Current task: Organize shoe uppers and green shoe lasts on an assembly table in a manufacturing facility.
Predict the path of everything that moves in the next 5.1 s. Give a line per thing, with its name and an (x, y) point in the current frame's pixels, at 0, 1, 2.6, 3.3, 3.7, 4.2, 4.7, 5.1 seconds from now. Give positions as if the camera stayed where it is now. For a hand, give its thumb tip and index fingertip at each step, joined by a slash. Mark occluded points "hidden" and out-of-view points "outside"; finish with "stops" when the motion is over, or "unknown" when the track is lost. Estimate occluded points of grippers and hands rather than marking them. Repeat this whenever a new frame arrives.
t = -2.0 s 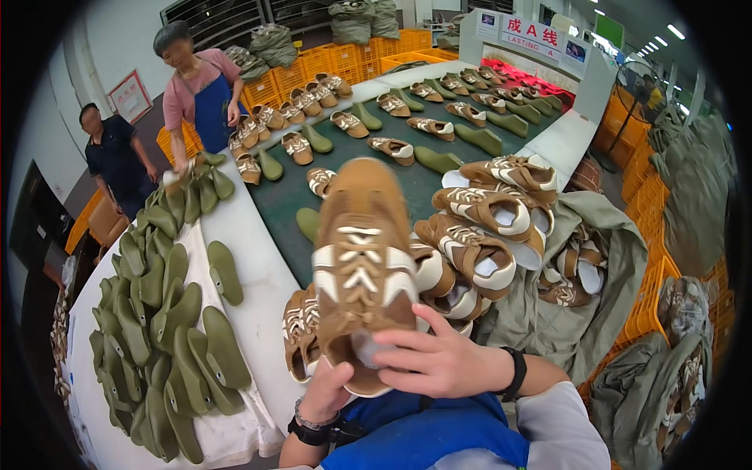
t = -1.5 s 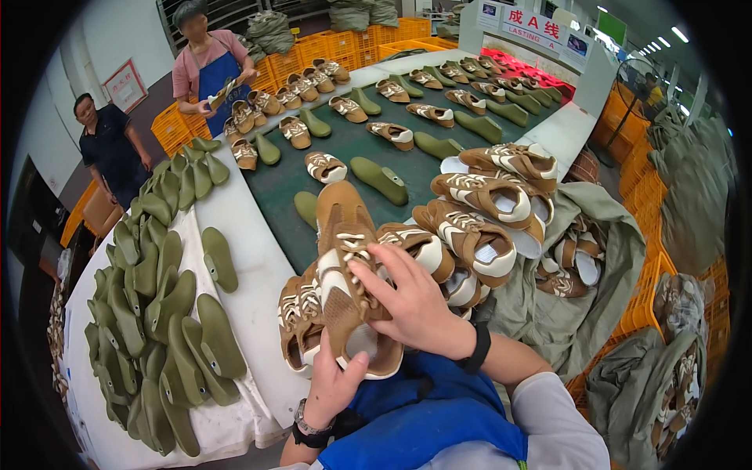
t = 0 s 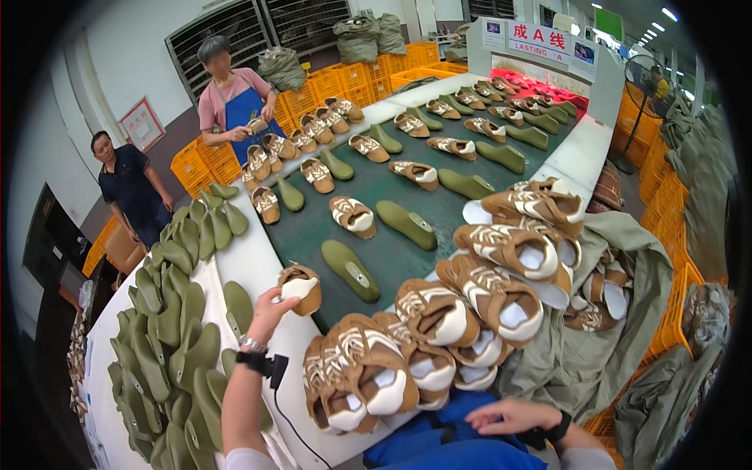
brown and white shoe upper: (300, 289) (320, 237) stops
brown and white shoe upper: hidden hidden (578, 317) (582, 350) (540, 292) (320, 348) (337, 343) (381, 374)
green shoe last: (239, 308) (244, 319) hidden hidden (266, 357) stops
left hand: (297, 300)/(290, 294) (237, 327)/(231, 314) (291, 405)/(279, 386) (371, 415)/(365, 394) (443, 430)/(451, 403) (364, 432)/(320, 417) (262, 418)/(297, 387) (266, 405)/(319, 391)
right hand: (482, 433)/(468, 421) (502, 410)/(495, 407) (557, 322)/(557, 320) (558, 373)/(564, 371) (528, 393)/(547, 385) (611, 302)/(590, 302) (571, 338)/(575, 324) (480, 355)/(464, 330)

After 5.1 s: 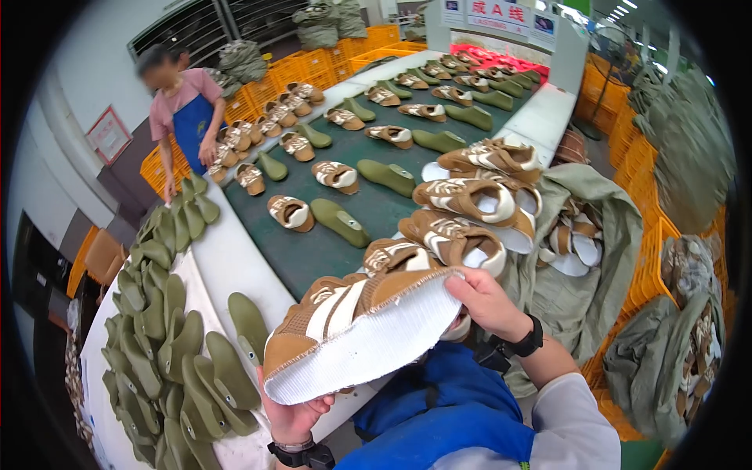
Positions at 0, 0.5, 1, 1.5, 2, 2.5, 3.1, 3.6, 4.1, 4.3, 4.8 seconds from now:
brown and white shoe upper: (358, 329) (207, 261) (204, 245) (204, 245) (204, 245) hidden hidden hidden hidden hidden hidden
brown and white shoe upper: hidden hidden hidden hidden hidden hidden hidden (533, 273) (585, 277) (561, 276) (402, 337)
green shoe last: (248, 327) (248, 327) (247, 334) (268, 292) (287, 262) (290, 263) (303, 252) stops
left hand: (250, 367)/(298, 346) (206, 284)/(186, 273) (259, 341)/(242, 327) (278, 298)/(270, 282) (292, 267)/(284, 256) (273, 273)/(265, 260) (355, 369)/(356, 349) (432, 378)/(443, 356) (439, 379)/(449, 358) (437, 354)/(430, 320) (292, 343)/(315, 331)
right hand: (447, 293)/(430, 272) (474, 314)/(462, 308) (473, 373)/(471, 377) (435, 370)/(447, 360) (435, 370)/(430, 354) (447, 362)/(450, 360) (536, 266)/(536, 262) (526, 304)/(530, 294) (610, 299)/(597, 290) (607, 305)/(595, 288) (476, 321)/(463, 297)

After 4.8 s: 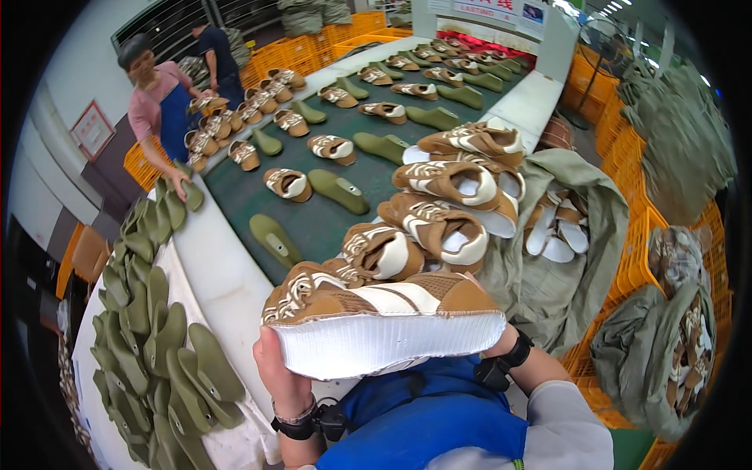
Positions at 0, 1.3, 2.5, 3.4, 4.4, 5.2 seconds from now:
brown and white shoe upper: (382, 323) (188, 244) (188, 244) hidden hidden hidden
brown and white shoe upper: hidden (324, 302) (242, 224) (259, 209) stops
brown and white shoe upper: hidden hidden hidden (519, 225) (305, 295) (252, 308)
left hand: (265, 331)/(288, 318) (326, 339)/(314, 319) (253, 246)/(244, 239) (266, 326)/(263, 307) (320, 349)/(307, 320) (261, 365)/(240, 354)
right hand: (457, 305)/(443, 280) (411, 336)/(404, 323) (487, 325)/(494, 298) (533, 237)/(525, 243) (400, 331)/(404, 282) (352, 336)/(338, 314)

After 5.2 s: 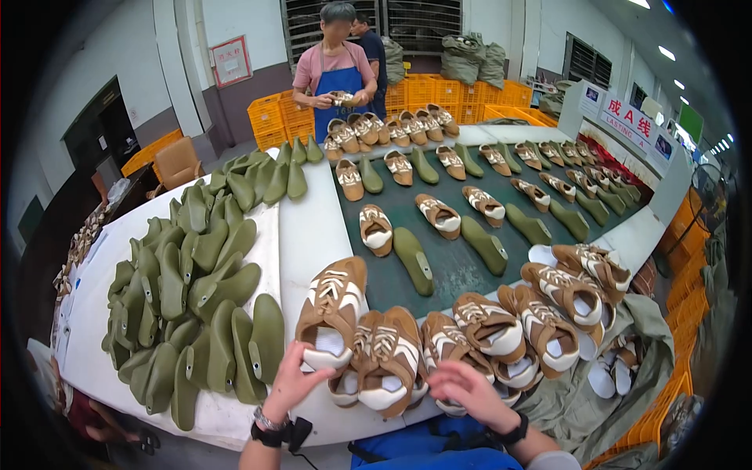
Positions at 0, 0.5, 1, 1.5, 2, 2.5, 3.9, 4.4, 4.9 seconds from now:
brown and white shoe upper: (331, 311) (301, 213) stops
brown and white shoe upper: hidden hidden hidden (573, 343) (602, 361) (540, 383) (405, 394) (351, 348) (294, 249)
left hand: (331, 373)/(315, 353) (288, 293)/(281, 276) (266, 351)/(253, 328) (316, 312)/(307, 287) (305, 315)/(298, 291) (484, 426)/(494, 368) (308, 343)/(325, 360) (353, 407)/(360, 369) (267, 256)/(289, 258)
right hand: (445, 389)/(439, 365) (460, 410)/(453, 398) (532, 405)/(518, 402) (558, 348)/(573, 347) (616, 365)/(614, 367) (589, 384)/(578, 364) (476, 374)/(448, 383) (386, 430)/(380, 410) (452, 425)/(451, 405)

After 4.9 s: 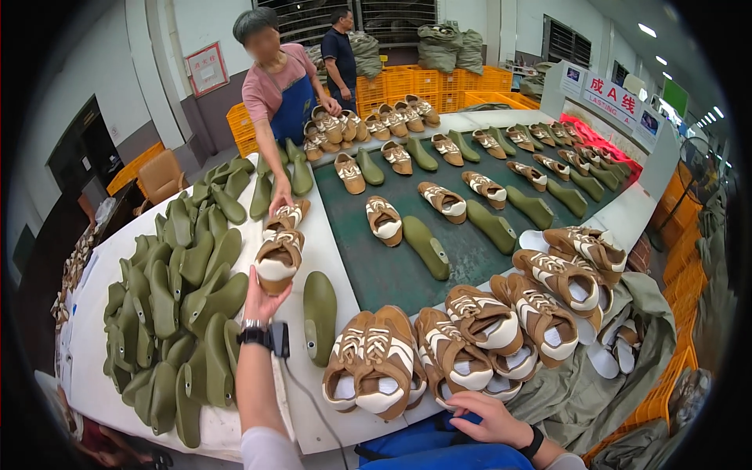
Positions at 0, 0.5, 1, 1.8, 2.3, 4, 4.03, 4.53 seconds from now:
brown and white shoe upper: (385, 358) (385, 358) (385, 358) (385, 358) (396, 353) (436, 334) (432, 335) (324, 329)
green shoe last: (320, 315) (314, 316) (348, 270) (361, 273) (389, 266) stops
left hand: (252, 266)/(274, 266) (317, 347)/(305, 316) (346, 284)/(342, 262) (364, 277)/(356, 264) (387, 376)/(390, 355) (404, 431)/(398, 390) (400, 428)/(394, 392) (330, 396)/(303, 376)
right hand: (453, 424)/(449, 403) (462, 414)/(459, 399) (479, 432)/(477, 423) (494, 428)/(494, 419) (478, 430)/(476, 423) (426, 388)/(430, 351) (423, 391)/(426, 354) (463, 435)/(468, 436)

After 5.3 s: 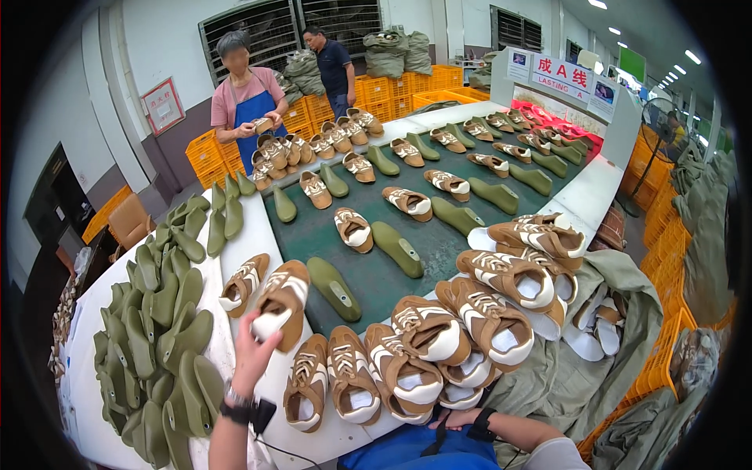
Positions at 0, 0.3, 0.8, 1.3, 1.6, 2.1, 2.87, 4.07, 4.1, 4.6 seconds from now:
brown and white shoe upper: (282, 303) (289, 255) stops
green shoe last: (210, 385) (210, 385) (210, 385) (205, 392) (210, 394) (229, 387) (253, 364) stops
green shoe last: hidden hidden (196, 395) (196, 395) (196, 395) (196, 395) (232, 388) (263, 368) stops
green shoe last: hidden hidden hidden (162, 419) (162, 419) (162, 419) (162, 419) (234, 387) (234, 385) (250, 395)
green shoe last: hidden hidden (192, 340) (192, 340) (192, 340) (192, 340) (192, 340) (192, 340) (192, 340) (220, 326)
left hand: (280, 336)/(260, 313) (299, 274)/(283, 263) (270, 336)/(260, 315) (240, 415)/(209, 404) (266, 419)/(245, 395) (249, 395)/(228, 379) (226, 400)/(236, 394) (240, 401)/(225, 394) (238, 398)/(223, 390) (228, 333)/(218, 323)
right hand: (430, 428)/(449, 429) (436, 425)/(447, 429) (447, 424)/(446, 429) (437, 423)/(449, 428) (438, 422)/(449, 425) (440, 422)/(447, 425) stops

